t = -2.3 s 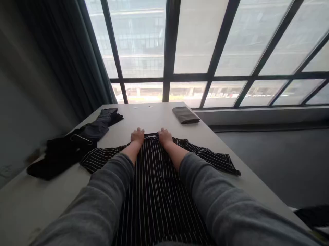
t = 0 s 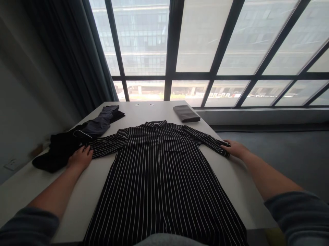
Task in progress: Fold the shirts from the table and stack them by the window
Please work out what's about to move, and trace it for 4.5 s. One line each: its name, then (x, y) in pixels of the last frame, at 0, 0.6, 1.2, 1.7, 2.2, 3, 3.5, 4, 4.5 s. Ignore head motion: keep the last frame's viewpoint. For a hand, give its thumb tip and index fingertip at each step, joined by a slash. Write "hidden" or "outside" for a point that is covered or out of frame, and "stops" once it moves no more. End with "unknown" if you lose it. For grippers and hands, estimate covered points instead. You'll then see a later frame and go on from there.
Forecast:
black shirt with white pinstripes: (160, 166) (159, 166) (159, 165) (159, 166) (160, 166) (160, 161) (159, 162) (159, 160) (159, 158)
left hand: (92, 150)/(89, 147) (89, 152)/(87, 149) (89, 152)/(87, 149) (90, 152)/(87, 149) (117, 146)/(114, 146) (144, 132)/(141, 128) (143, 140)/(143, 138) (125, 218)/(134, 195) (112, 223)/(115, 222)
right hand: (221, 145)/(223, 141) (228, 142)/(225, 141) (211, 140)/(214, 137) (224, 147)/(227, 145) (194, 142)/(195, 137) (174, 133)/(176, 129) (175, 132)/(176, 129) (190, 204)/(182, 185) (212, 230)/(203, 222)

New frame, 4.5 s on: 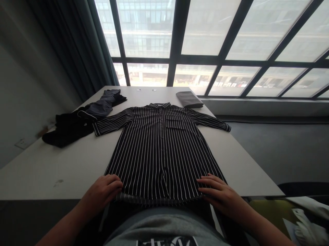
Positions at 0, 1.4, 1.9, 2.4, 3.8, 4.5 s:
black shirt with white pinstripes: (161, 139) hidden (160, 144) (162, 144) (152, 145) (148, 147)
right hand: (205, 196)/(198, 191) (186, 179)/(181, 165) (188, 178)/(182, 165) (189, 177)/(182, 166) (145, 114)/(145, 111) (143, 110)/(145, 107)

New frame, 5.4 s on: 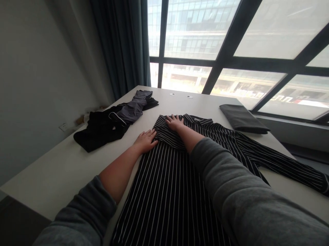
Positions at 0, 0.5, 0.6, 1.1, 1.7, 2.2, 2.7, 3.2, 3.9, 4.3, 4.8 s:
black shirt with white pinstripes: (175, 169) (190, 171) (191, 170) (183, 168) (183, 168) (187, 170) (194, 176) (193, 178) (191, 176) (189, 177) (193, 179)
left hand: (157, 141)/(157, 132) (154, 140)/(154, 131) (154, 140)/(154, 131) (152, 138)/(151, 130) (152, 138)/(152, 131) (152, 139)/(152, 132) (152, 139)/(152, 132) (153, 139)/(153, 132) (154, 140)/(154, 132) (154, 142)/(153, 132) (147, 202)/(153, 182)

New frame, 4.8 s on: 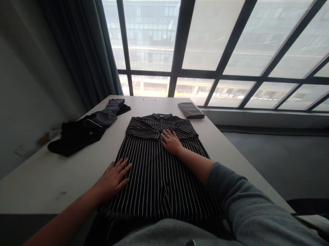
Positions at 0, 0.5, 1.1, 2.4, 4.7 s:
black shirt with white pinstripes: (160, 154) (161, 156) (161, 156) (152, 151) (167, 154)
left hand: (129, 179)/(132, 164) (110, 206)/(114, 186) (100, 220)/(107, 202) (108, 186)/(112, 179) (142, 196)/(151, 186)
right hand: (161, 143)/(161, 134) (179, 186)/(179, 168) (192, 178)/(192, 164) (148, 120)/(152, 117) (153, 129)/(154, 126)

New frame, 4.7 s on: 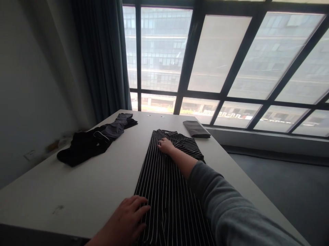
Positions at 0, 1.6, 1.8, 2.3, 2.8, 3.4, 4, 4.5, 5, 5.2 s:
black shirt with white pinstripes: (170, 174) (169, 179) (171, 179) (170, 177) (167, 171) (168, 166) (169, 163) (169, 162) (172, 156) (166, 159)
right hand: (157, 145)/(159, 142) (153, 160)/(152, 153) (162, 155)/(162, 148) (187, 151)/(188, 146) unknown

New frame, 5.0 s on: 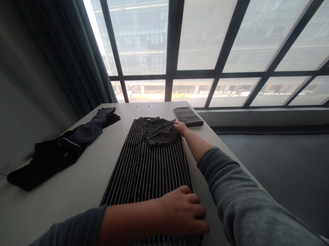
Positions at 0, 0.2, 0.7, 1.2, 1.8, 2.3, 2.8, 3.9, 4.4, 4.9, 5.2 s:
black shirt with white pinstripes: (153, 161) (148, 163) (143, 165) (139, 165) (138, 165) (139, 171) (138, 177) (139, 181) (139, 183) (135, 196) (135, 189)
left hand: (201, 225)/(200, 226) (187, 227)/(186, 227) (139, 225)/(134, 229) (136, 236)/(130, 240) (135, 204)/(140, 200) (121, 244)/(133, 220) (83, 245)/(97, 232) outside outside outside (89, 215)/(96, 208)

